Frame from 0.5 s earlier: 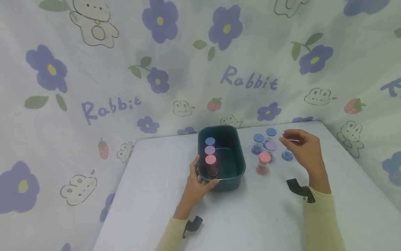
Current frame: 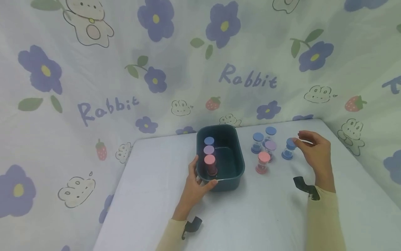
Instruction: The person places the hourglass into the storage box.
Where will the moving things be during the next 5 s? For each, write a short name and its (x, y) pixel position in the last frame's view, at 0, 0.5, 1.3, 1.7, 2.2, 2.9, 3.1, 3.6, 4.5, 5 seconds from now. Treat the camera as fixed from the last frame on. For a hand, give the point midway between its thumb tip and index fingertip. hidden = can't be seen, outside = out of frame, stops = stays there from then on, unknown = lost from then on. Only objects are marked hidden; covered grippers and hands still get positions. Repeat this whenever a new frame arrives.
blue hourglass: (289, 149) (289, 149) (290, 149) (289, 149) (290, 148) (287, 142) (286, 141) (274, 142) (249, 146) (228, 150)
right hand: (292, 135) (293, 141) (289, 144) (289, 144) (290, 141) (287, 135) (286, 135) (275, 135) (250, 140) (226, 144)

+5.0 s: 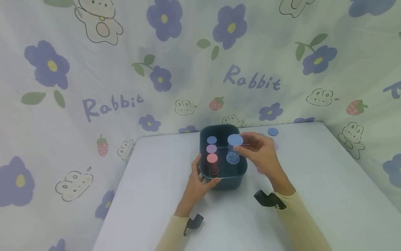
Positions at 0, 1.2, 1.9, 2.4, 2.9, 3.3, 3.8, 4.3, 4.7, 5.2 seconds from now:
blue hourglass: (234, 149) (216, 162) (213, 167) (213, 170) stops
right hand: (231, 143) (209, 159) (208, 166) (207, 171) (207, 172) (207, 173) (207, 172) (208, 172) (211, 166) (247, 141)

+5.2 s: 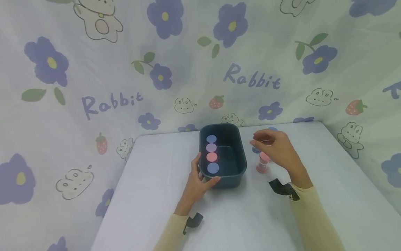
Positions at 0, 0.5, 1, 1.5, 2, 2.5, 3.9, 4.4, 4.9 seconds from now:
pink hourglass: (263, 163) (263, 163) (263, 163) (263, 163) (264, 161) (265, 162) (263, 137) (248, 125) (237, 124)
right hand: (247, 140) (267, 141) (266, 147) (262, 154) (260, 157) (260, 158) (258, 128) (242, 116) (230, 116)

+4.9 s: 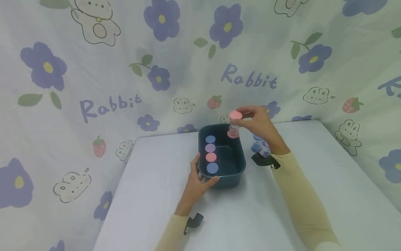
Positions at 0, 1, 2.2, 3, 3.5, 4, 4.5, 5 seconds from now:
pink hourglass: (234, 124) (223, 133) (221, 141) stops
right hand: (227, 116) (215, 127) (213, 137) (213, 140) (213, 140) (219, 130) (245, 125) (263, 130)

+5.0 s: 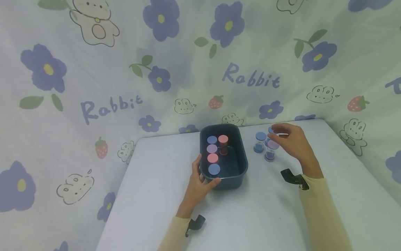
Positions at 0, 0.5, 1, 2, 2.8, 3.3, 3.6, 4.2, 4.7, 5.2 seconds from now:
purple hourglass: (271, 151) (271, 151) (272, 150) (271, 149) (268, 143) (254, 140) (244, 141) (229, 142) (225, 145) (224, 148)
right hand: (265, 131) (270, 139) (268, 144) (265, 143) (263, 133) (249, 131) (238, 132) (224, 135) (220, 140) (218, 143)

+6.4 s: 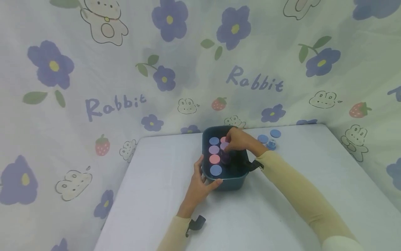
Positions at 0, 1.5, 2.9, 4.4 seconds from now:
right hand: (218, 148) (217, 150) (260, 129) (261, 140)

